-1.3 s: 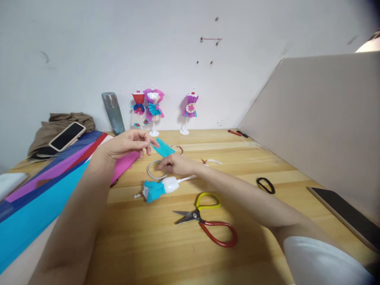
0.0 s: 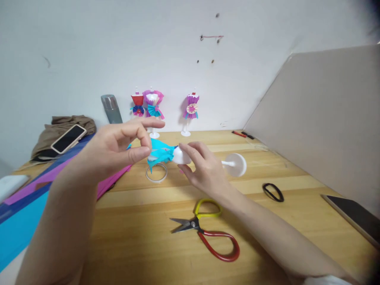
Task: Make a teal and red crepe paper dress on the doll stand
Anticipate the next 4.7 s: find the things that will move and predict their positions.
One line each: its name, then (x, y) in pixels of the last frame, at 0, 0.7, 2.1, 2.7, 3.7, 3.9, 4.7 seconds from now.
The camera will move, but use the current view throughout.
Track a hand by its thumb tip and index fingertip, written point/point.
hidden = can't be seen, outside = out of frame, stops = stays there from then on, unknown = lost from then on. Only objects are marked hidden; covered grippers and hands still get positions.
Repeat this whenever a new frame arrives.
white doll stand with teal paper bodice: (180, 156) (180, 157) (170, 193) (170, 193) (170, 193) (169, 194) (165, 193)
left hand: (154, 149)/(142, 155) (162, 148)/(154, 152) (171, 158)/(164, 163) (169, 158)/(165, 160) (153, 196)/(147, 187) (154, 197)/(147, 197) (148, 197)/(148, 199)
right hand: (182, 161)/(176, 146) (180, 162)/(177, 146) (172, 172)/(171, 161) (178, 164)/(182, 170) (166, 177)/(169, 181) (163, 181)/(164, 185) (160, 186)/(161, 191)

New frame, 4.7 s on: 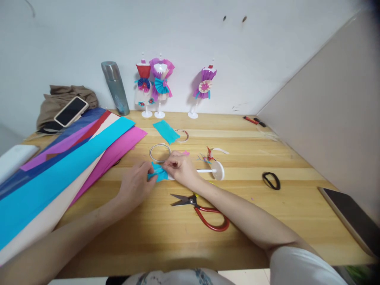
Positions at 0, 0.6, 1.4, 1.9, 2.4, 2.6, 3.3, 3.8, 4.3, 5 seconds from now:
left hand: (151, 175)/(152, 177) (153, 174)/(154, 170) (153, 176)/(154, 171) (156, 175)/(155, 173) (151, 158)/(148, 162) (154, 158)/(149, 165) (159, 159)/(153, 164) (155, 154)/(147, 161) (159, 156)/(150, 163) (157, 162)/(150, 170)
right hand: (163, 166)/(164, 171) (163, 166)/(164, 170) (163, 167)/(165, 172) (163, 167)/(165, 172) (164, 165)/(169, 170) (164, 166)/(168, 171) (163, 163)/(167, 166) (169, 157)/(167, 155) (168, 158)/(164, 162) (165, 165)/(167, 170)

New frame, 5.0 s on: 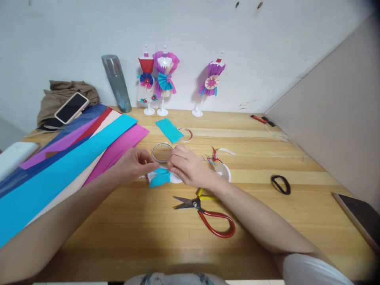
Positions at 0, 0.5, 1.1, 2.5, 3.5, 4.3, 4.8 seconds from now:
small strip of double-sided tape: (163, 165) (169, 157) (164, 165) (161, 177) stops
left hand: (160, 163)/(152, 172) (154, 160)/(149, 153) (152, 182)/(155, 190) (157, 185)/(160, 180) (147, 173)/(145, 179) stops
right hand: (168, 167)/(170, 172) (177, 156)/(179, 162) (169, 163)/(171, 168) (168, 173)/(169, 178) (169, 174)/(169, 179) (170, 174)/(170, 179) (171, 171)/(172, 175)

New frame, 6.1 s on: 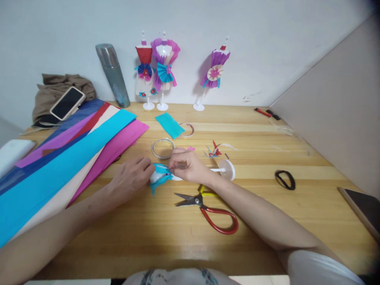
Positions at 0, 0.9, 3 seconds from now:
left hand: (145, 172)/(145, 177) (146, 173)/(147, 178) (143, 180)/(156, 175)

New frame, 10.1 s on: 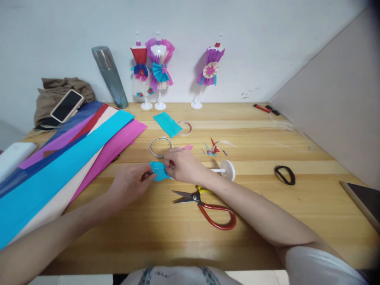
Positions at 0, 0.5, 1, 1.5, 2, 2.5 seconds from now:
right hand: (170, 167)/(168, 169) (171, 168)/(162, 169) stops

